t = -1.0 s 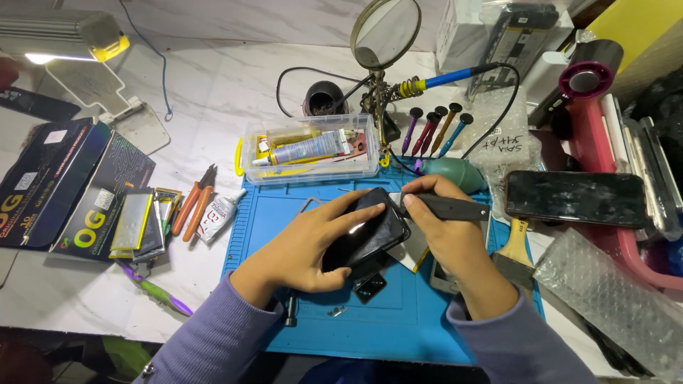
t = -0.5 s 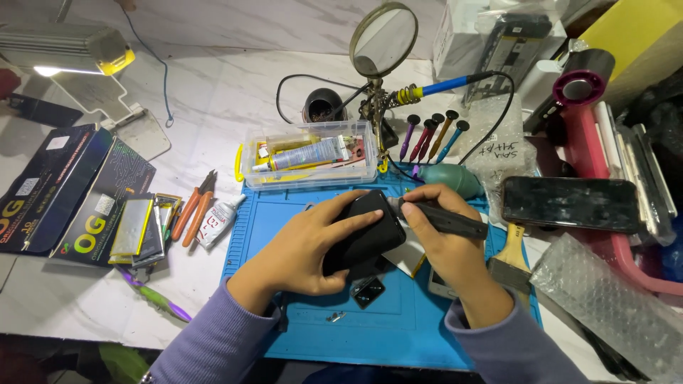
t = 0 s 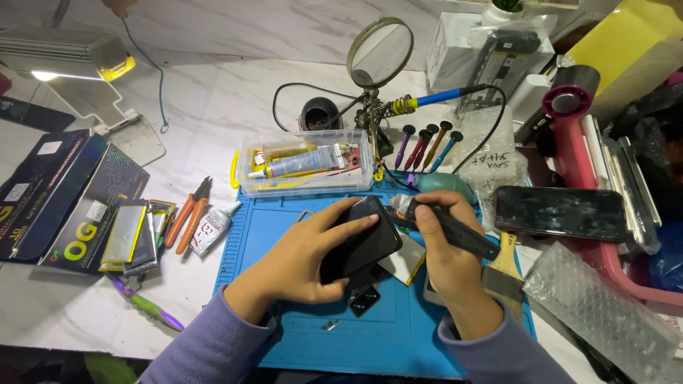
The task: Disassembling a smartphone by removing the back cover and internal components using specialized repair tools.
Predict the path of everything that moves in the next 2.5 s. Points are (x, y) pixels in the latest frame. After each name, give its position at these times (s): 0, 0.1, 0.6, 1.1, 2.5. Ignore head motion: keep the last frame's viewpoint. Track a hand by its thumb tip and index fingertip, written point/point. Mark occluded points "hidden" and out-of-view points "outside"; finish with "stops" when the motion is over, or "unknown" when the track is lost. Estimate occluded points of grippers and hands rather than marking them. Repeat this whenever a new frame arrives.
black smartphone: (360, 240) (360, 238) (355, 240) (353, 243) (321, 261)
black-handled pry blade: (448, 227) (437, 229) (433, 227) (433, 226) (393, 237)
left hand: (342, 282)/(375, 216) (342, 282)/(375, 218) (340, 281)/(376, 220) (335, 283)/(375, 223) (316, 245)/(343, 206)
right hand: (424, 203)/(419, 200) (413, 207)/(408, 205) (405, 208)/(401, 203) (404, 205)/(400, 200) (371, 242)/(372, 235)

